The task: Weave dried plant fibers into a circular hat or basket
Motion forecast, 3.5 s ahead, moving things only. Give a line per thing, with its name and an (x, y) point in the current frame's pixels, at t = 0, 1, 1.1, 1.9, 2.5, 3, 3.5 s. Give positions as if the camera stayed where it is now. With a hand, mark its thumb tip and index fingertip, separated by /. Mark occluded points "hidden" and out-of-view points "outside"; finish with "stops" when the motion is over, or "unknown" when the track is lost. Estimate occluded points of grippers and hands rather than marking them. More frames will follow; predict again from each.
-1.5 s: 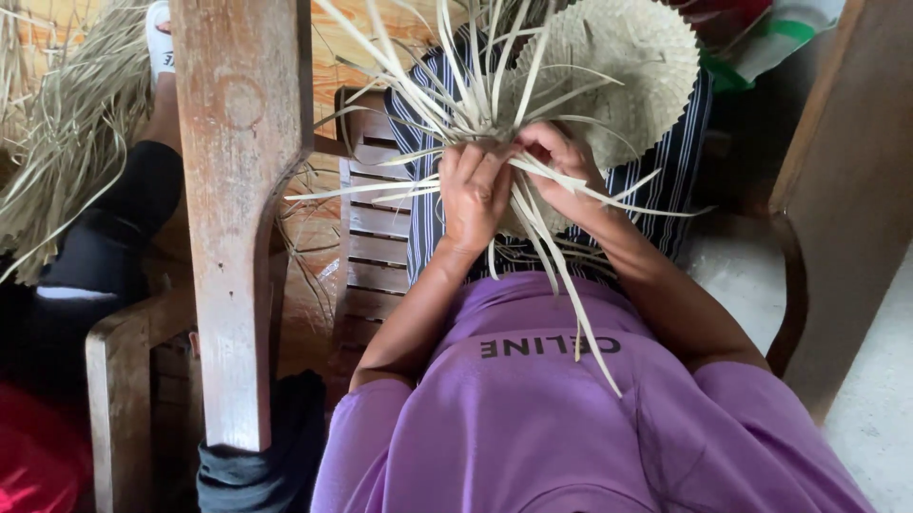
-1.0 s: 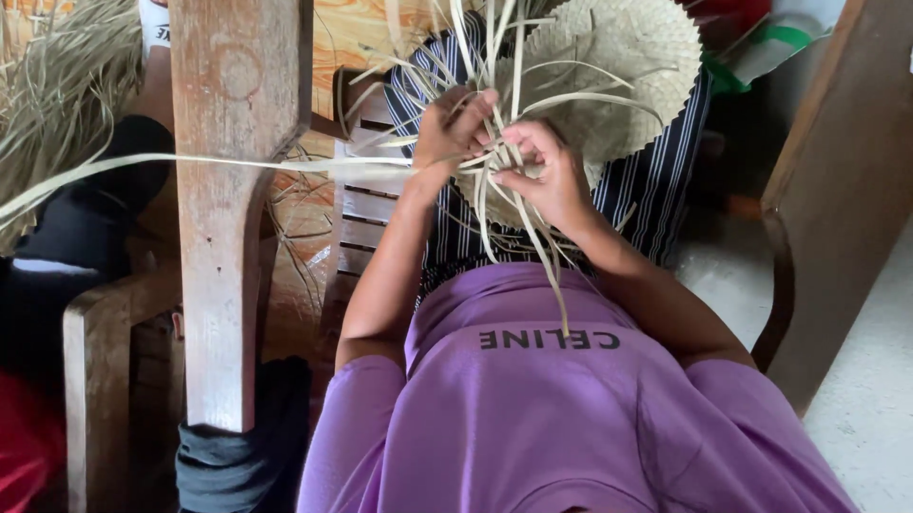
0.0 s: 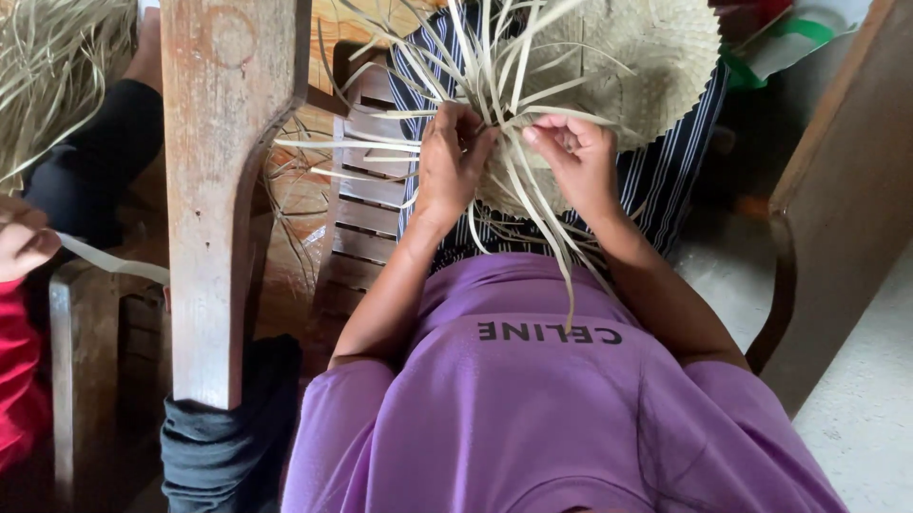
unfinished weaving with loose fiber strands: (499, 128) (495, 127) (500, 127) (517, 74) (531, 90) (497, 133) (495, 146)
left hand: (495, 132)/(479, 126) (481, 125)/(474, 138) (488, 125)/(483, 134) (483, 69)/(483, 93) (501, 88)/(502, 104) (484, 141)/(479, 136) (477, 149)/(481, 150)
right hand: (527, 132)/(534, 124) (523, 156)/(544, 93) (533, 148)/(555, 92) (525, 173)/(519, 164) (566, 174)/(572, 169) (526, 171)/(533, 104) (526, 168)/(538, 118)

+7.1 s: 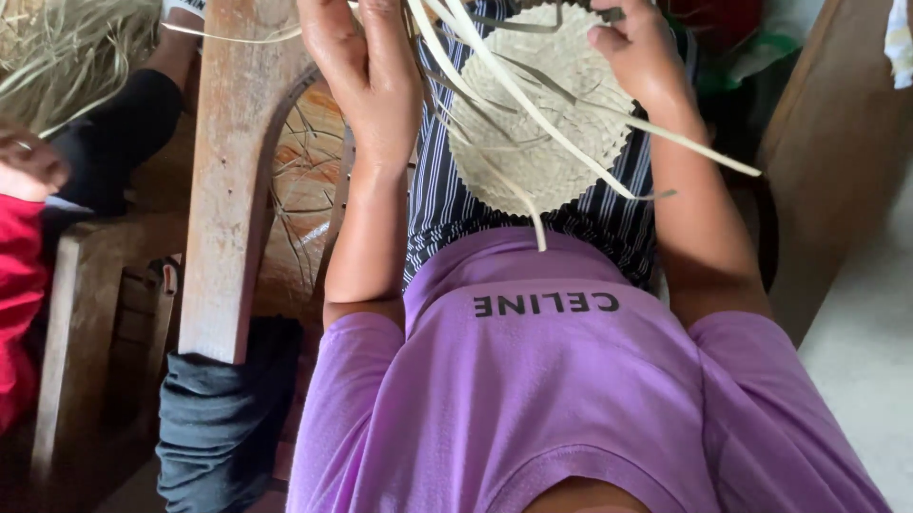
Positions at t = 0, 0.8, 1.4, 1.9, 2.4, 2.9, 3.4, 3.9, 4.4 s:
unfinished weaving with loose fiber strands: hidden (539, 115) (523, 117) (522, 95) (524, 90) (523, 99) (519, 102) (515, 107) (520, 88)
right hand: (593, 32)/(595, 11) (808, 84)/(842, 57) (553, 137)/(550, 126) (540, 124)/(534, 107) (533, 117)/(540, 103) (544, 134)/(531, 132) (543, 135)/(530, 132) (529, 115)/(523, 111) (543, 106)/(532, 95)

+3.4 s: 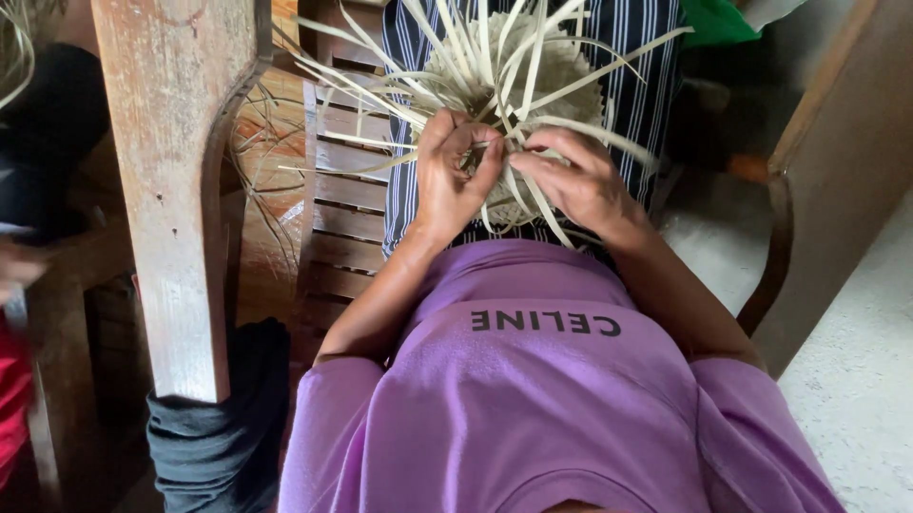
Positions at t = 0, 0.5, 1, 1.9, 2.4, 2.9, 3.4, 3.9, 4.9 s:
unfinished weaving with loose fiber strands: (498, 125) (493, 127) (497, 110) (498, 126) (507, 125) (495, 136) (481, 121) (488, 117) (506, 83)
left hand: (497, 141)/(495, 141) (508, 154)/(502, 156) (508, 144)/(505, 149) (507, 148)/(504, 156) (510, 140)/(496, 162) (515, 168)/(498, 164) (510, 159)/(501, 160) (514, 147)/(496, 157) (514, 106)/(507, 119)
right hand: (526, 163)/(511, 161) (510, 136)/(503, 128) (526, 132)/(512, 118) (508, 135)/(510, 133) (514, 178)/(531, 168) (520, 156)/(529, 167) (504, 159)/(499, 145) (515, 138)/(524, 141) (532, 116)/(540, 90)

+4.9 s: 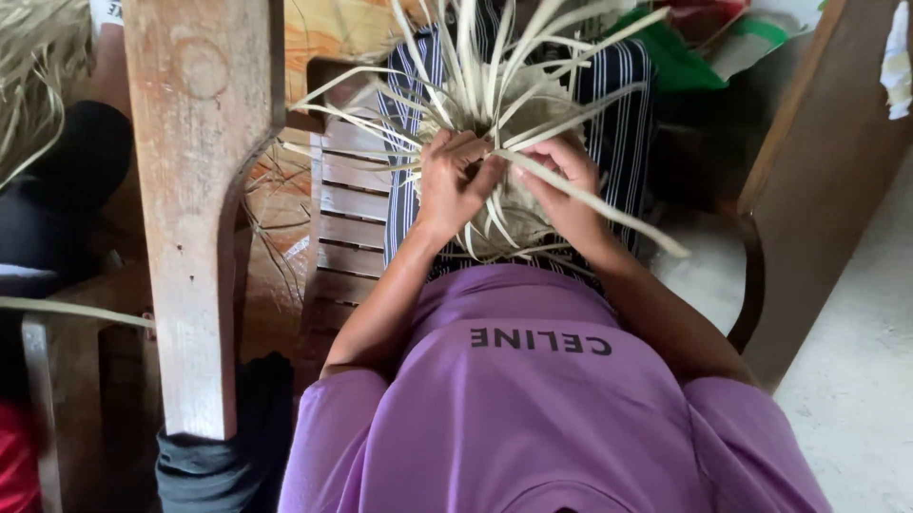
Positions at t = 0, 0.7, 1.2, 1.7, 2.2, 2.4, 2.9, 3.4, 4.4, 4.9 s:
unfinished weaving with loose fiber strands: (492, 140) (470, 154) (472, 156) (468, 176) (476, 162) (477, 156) (476, 165) (481, 171) (464, 177) (458, 175)
left hand: (500, 160)/(494, 170) (340, 184)/(338, 178) (465, 174)/(464, 153) (457, 191)/(454, 185) (465, 176)/(474, 171) (474, 175)/(477, 174) (487, 192)/(489, 177) (472, 187)/(482, 187) (464, 185)/(467, 183) (465, 194)/(467, 191)
right hand: (517, 168)/(522, 146) (485, 174)/(475, 151) (490, 183)/(478, 165) (492, 216)/(500, 151) (506, 187)/(519, 128) (524, 178)/(527, 167) (483, 173)/(484, 171) (487, 195)/(481, 195) (482, 195)/(472, 193) (468, 180)/(462, 182)

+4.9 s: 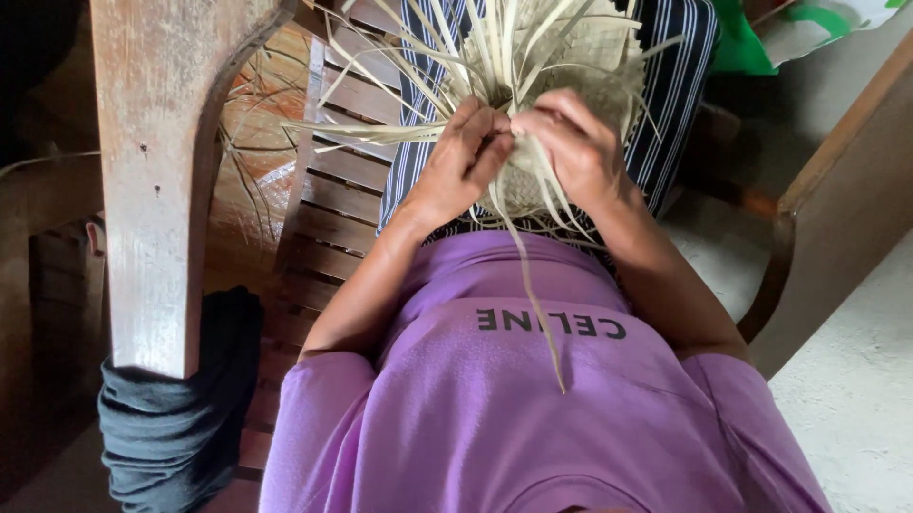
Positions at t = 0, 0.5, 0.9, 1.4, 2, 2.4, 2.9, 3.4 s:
unfinished weaving with loose fiber strands: (508, 117) (501, 126) (504, 119) (502, 121) (505, 136) (504, 136) (499, 130) (522, 83)
left hand: (510, 141)/(512, 138) (513, 143)/(501, 158) (508, 141)/(506, 144) (508, 138)/(495, 159) (506, 141)/(481, 168) (510, 148)/(494, 172) (513, 156)/(488, 172) (526, 106)/(521, 120)
right hand: (520, 124)/(512, 126) (505, 92)/(519, 105) (506, 120)/(510, 119) (499, 100)/(505, 113) (518, 177)/(521, 155) (515, 132)/(514, 127) (504, 115)/(499, 121) (538, 137)/(536, 85)

